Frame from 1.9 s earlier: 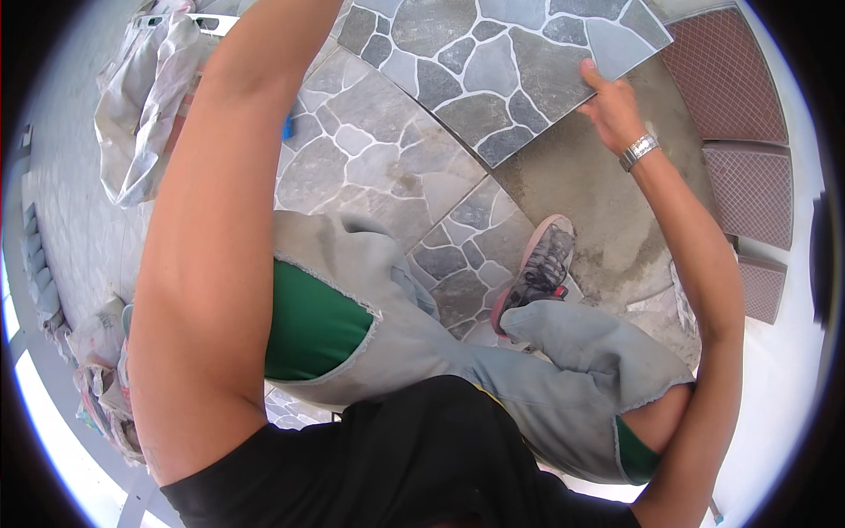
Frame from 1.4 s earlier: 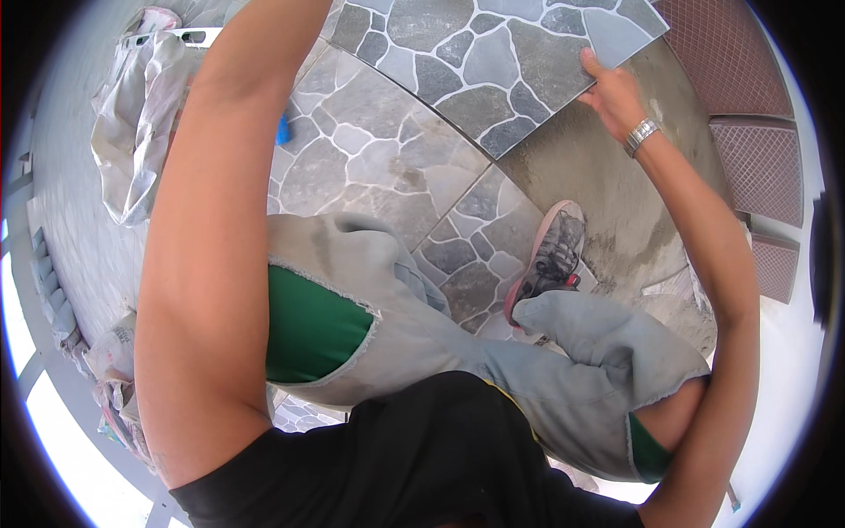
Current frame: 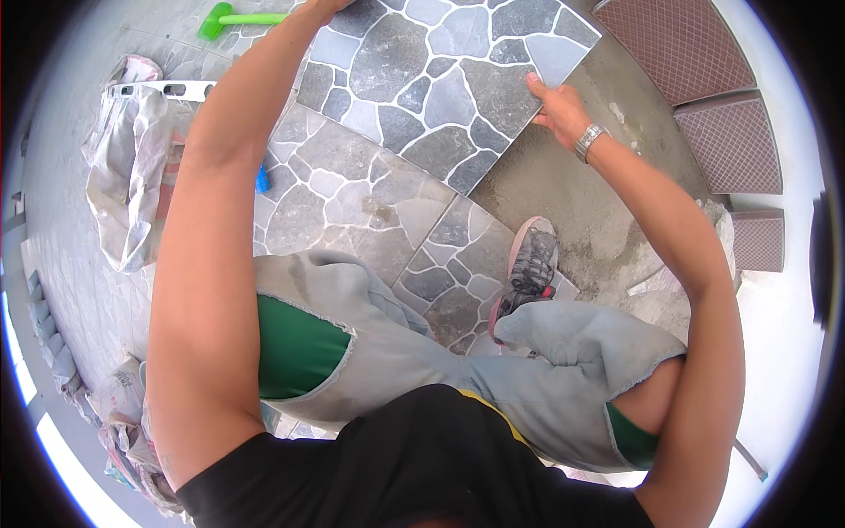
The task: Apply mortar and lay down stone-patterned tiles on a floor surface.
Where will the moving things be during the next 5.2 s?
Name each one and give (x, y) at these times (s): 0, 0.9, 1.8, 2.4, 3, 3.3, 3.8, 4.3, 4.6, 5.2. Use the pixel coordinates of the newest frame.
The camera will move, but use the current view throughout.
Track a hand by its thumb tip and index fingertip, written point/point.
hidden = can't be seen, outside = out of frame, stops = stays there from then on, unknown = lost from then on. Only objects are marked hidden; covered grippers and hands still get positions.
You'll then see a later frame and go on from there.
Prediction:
grey stone-patterned tile: (438, 63) (440, 127) (409, 127) (420, 123) (410, 131) (407, 136) (401, 133) (396, 134) (388, 135) (396, 139)
left hand: outside (370, 66)/(347, 74) (328, 81)/(319, 81) (325, 81)/(321, 89) (317, 106)/(315, 106) (317, 108)/(314, 108) (312, 149)/(298, 131) (297, 141)/(290, 136) (287, 148)/(281, 141) (285, 164)/(281, 164)
right hand: (526, 77)/(524, 88) (526, 105)/(541, 110) (486, 102)/(505, 112) (492, 94)/(520, 99) (493, 117)/(504, 128) (498, 128)/(501, 132) (494, 134)/(490, 131) (485, 137)/(486, 137) (480, 132)/(484, 123) (481, 149)/(483, 135)

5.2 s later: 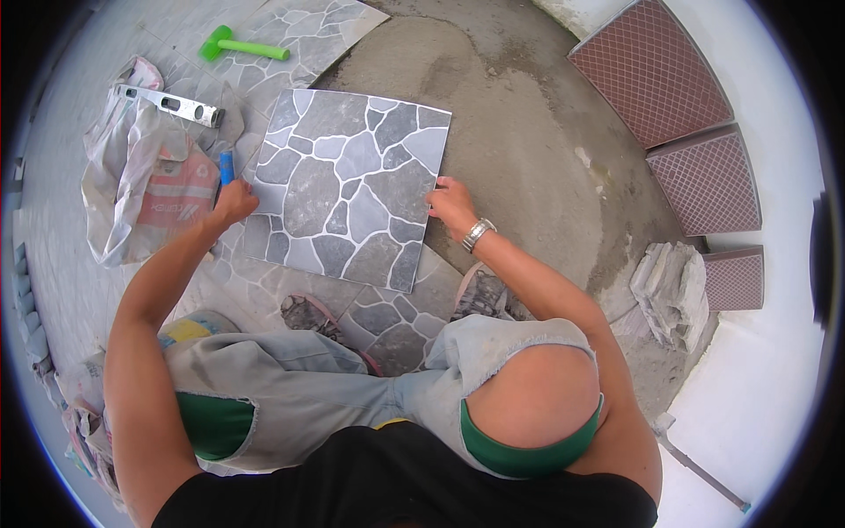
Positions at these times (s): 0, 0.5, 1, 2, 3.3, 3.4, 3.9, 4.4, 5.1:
grey stone-patterned tile: (349, 182) (340, 187) (343, 194) (356, 188) (419, 122) (419, 122) (408, 126) (407, 123) (403, 116)
left hand: (249, 197)/(247, 196) (250, 206)/(243, 215) (264, 198)/(252, 194) (275, 156)/(263, 164) (364, 46)/(350, 44) (364, 47)/(348, 46) (360, 50)/(343, 50) (327, 30)/(325, 30) (424, 221)/(433, 219)
right hand: (428, 198)/(435, 182) (428, 193)/(430, 185) (416, 194)/(414, 195) (419, 200)/(415, 191) (486, 144)/(488, 145) (486, 144)/(488, 146) (499, 141)/(500, 151) (524, 119)/(525, 119) (519, 110)/(521, 99)

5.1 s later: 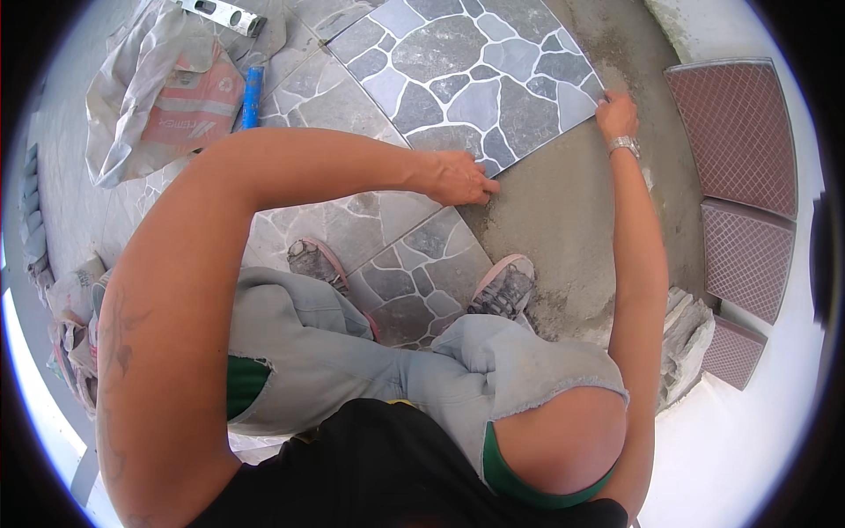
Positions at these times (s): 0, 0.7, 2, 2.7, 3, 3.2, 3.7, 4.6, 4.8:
left hand: (462, 194)/(472, 195) (473, 196)/(488, 188) (469, 194)/(484, 190) (475, 199)/(487, 188) (470, 191)/(486, 187) (474, 194)/(488, 189) (366, 36)/(363, 21) (369, 41)/(366, 28) (369, 40)/(371, 30)
right hand: (600, 103)/(604, 91) (605, 107)/(609, 96) (604, 110)/(611, 98) (608, 110)/(615, 98) (606, 108)/(613, 96) (606, 107)/(613, 97) (498, 181)/(503, 187) stops

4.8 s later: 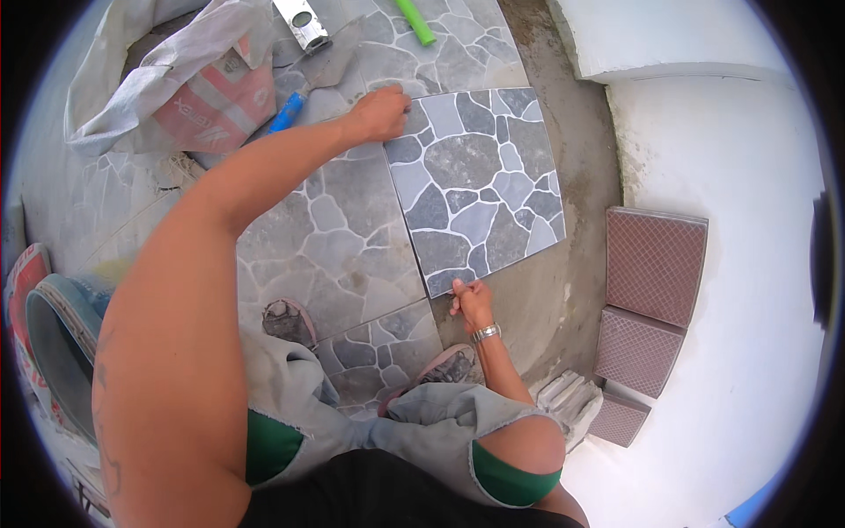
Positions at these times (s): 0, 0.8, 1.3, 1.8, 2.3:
grey stone-patterned tile: (478, 182) (480, 188) (480, 185) (495, 190) (502, 175)
left hand: (402, 117)/(405, 107) (375, 141)/(361, 152) (407, 154)/(396, 164) (428, 148)/(428, 149) (385, 124)/(386, 132)
right hand: (455, 279)/(461, 287) (471, 271)/(467, 281) (467, 270)/(463, 271) (491, 271)/(487, 251) (502, 260)/(500, 237)

